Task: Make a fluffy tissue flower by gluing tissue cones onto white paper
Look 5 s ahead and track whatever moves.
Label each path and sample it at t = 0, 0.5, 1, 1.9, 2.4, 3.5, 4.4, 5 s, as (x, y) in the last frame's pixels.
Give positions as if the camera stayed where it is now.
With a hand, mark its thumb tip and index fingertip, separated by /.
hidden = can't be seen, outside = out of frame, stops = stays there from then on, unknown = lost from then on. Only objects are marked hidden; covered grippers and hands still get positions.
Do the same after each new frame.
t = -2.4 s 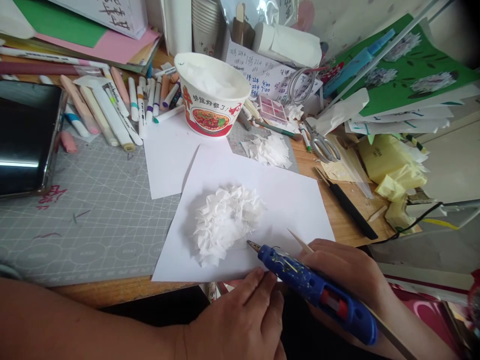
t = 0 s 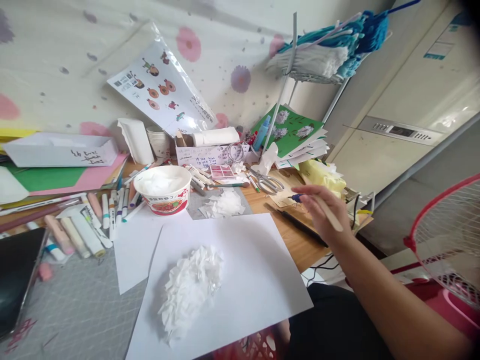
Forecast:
pointed wooden stick: (324, 207) (271, 209) (237, 210) (247, 228) (258, 225) (227, 247) (307, 289) outside
small white tissue square: hidden hidden hidden (220, 212) (215, 227) (185, 229) (214, 280) (217, 302)
right hand: (301, 197)/(295, 194) (251, 218)/(248, 204) (224, 210)/(226, 204) (232, 226)/(232, 223) (226, 232)/(236, 227) (204, 254)/(210, 243) (272, 284)/(265, 285) (252, 345)/(239, 339)

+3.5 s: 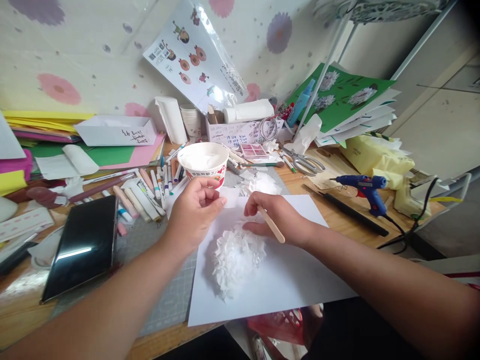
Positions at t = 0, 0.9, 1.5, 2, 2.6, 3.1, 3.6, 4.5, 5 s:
pointed wooden stick: (270, 222) (397, 277) (346, 344) (350, 336) (317, 324) (343, 299) (284, 220) (324, 244) (370, 266)
small white tissue square: (229, 201) (262, 251) (263, 271) (268, 271) (266, 267) (271, 269) hidden hidden hidden
small white tissue square: hidden hidden hidden hidden hidden hidden (262, 216) (275, 259) (271, 271)
left hand: (227, 198)/(218, 187) (249, 245)/(251, 250) (255, 254)/(256, 264) (255, 259)/(259, 267) (249, 261)/(252, 274) (243, 263)/(246, 280) (246, 266)/(258, 280) (262, 255)/(265, 265) (260, 256)/(261, 267)
right hand: (246, 226)/(252, 217) (339, 265)/(331, 264) (311, 317)/(295, 309) (333, 323)/(311, 314) (304, 300)/(278, 293) (337, 302)/(323, 301) (281, 236)/(273, 227) (300, 246)/(290, 242) (337, 266)/(325, 277)

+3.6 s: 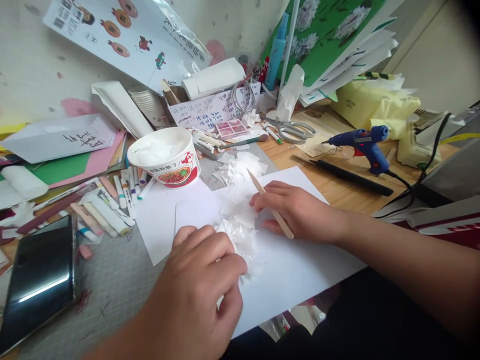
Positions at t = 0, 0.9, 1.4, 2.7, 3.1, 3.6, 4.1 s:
pointed wooden stick: (270, 204) (312, 231) (373, 257) (329, 262) (334, 279) (276, 211) (298, 255)
small white tissue square: (245, 204) (258, 256) (258, 267) (260, 265) (258, 272) hidden hidden
small white tissue square: hidden hidden hidden (255, 211) (255, 211) (247, 202) (258, 246)
left hand: (224, 271)/(240, 285) (242, 254)/(247, 265) (243, 253)/(247, 265) (247, 271)/(243, 294) (242, 268)/(257, 270) (236, 271)/(242, 289) (241, 271)/(247, 286)
right hand: (268, 222)/(258, 215) (283, 239)/(271, 235) (328, 264)/(314, 277) (299, 265)/(291, 273) (304, 286)/(290, 292) (268, 221)/(260, 220) (279, 259)/(293, 275)

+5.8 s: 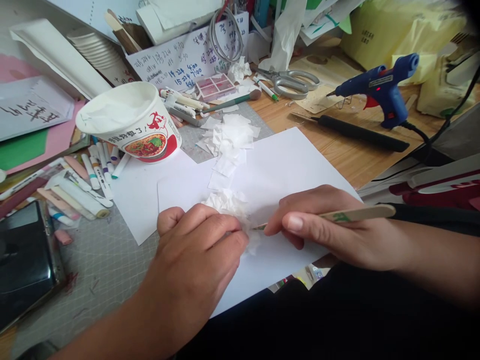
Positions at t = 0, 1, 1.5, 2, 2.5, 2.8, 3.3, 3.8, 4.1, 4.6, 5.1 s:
pointed wooden stick: (327, 218) (330, 210) (320, 175) (246, 152) (269, 166) (288, 214) (347, 172) (311, 202) (305, 204) (300, 205) (301, 177)
small white tissue square: (252, 240) (248, 229) (244, 223) hidden hidden hidden hidden hidden hidden hidden hidden
small white tissue square: hidden hidden hidden (218, 167) (224, 183) (240, 213) (252, 226) (244, 233) (243, 232) (245, 236) (243, 231)
left hand: (230, 237)/(247, 245) (243, 264)/(256, 261) (243, 264)/(254, 270) (224, 265)/(224, 296) (189, 203)/(192, 191) (220, 213)/(234, 209) (219, 222)/(240, 240) (228, 217)/(238, 236) (224, 216)/(233, 231) (220, 236)/(238, 248) (209, 230)/(234, 237)
right hand: (280, 222)/(275, 246) (279, 223)/(288, 228) (283, 188)/(284, 197) (250, 165)/(236, 166) (252, 180)/(245, 179) (275, 212)/(272, 230) (330, 169)/(271, 173) (275, 217)/(268, 228) (269, 218)/(266, 230) (266, 212)/(264, 226) (285, 162)/(280, 191)

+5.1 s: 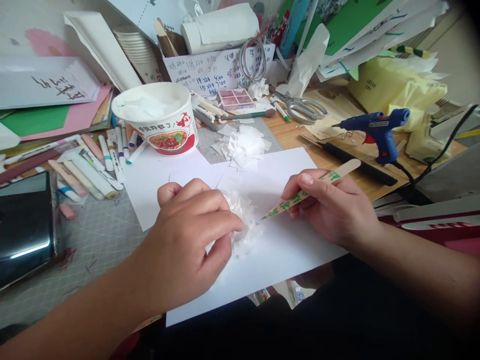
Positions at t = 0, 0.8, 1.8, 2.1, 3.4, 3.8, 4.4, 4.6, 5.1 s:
pointed wooden stick: (310, 190) (265, 141) (269, 162) (278, 163) hidden (309, 236) (313, 279) (318, 263) (304, 228)
small white tissue square: hidden (243, 148) (227, 178) (238, 179) (250, 236) (246, 237) (249, 233) (252, 233) (247, 236)
left hand: (221, 224)/(241, 234) (196, 188)/(213, 197) (202, 178)/(206, 187) (207, 185)/(212, 154) (230, 228)/(233, 238) (233, 229)/(233, 239) (222, 230)/(235, 237) (224, 239)/(239, 247) (219, 233)/(231, 239)
right hand: (298, 175)/(289, 199) (261, 157)/(257, 158) (238, 180)/(250, 171) (242, 179)/(253, 168) unknown

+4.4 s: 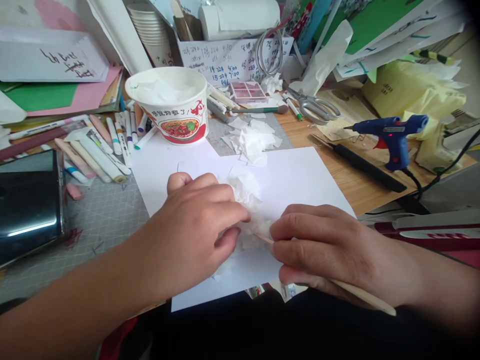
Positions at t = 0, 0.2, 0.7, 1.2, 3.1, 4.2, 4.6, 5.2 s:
pointed wooden stick: (326, 275) (333, 260) (322, 225) (361, 126) hidden (341, 173) (306, 192) (295, 188)
left hand: (231, 222)/(243, 230) (232, 231)/(246, 241) (228, 225)/(239, 231) (227, 240)/(240, 254) (230, 236)/(244, 247) (228, 237)/(249, 248) (228, 244)/(241, 260) (230, 245)/(240, 262)
right hand: (281, 275)/(281, 267) (288, 265)/(280, 255) (291, 240)/(287, 240) (326, 128)/(308, 151) unknown

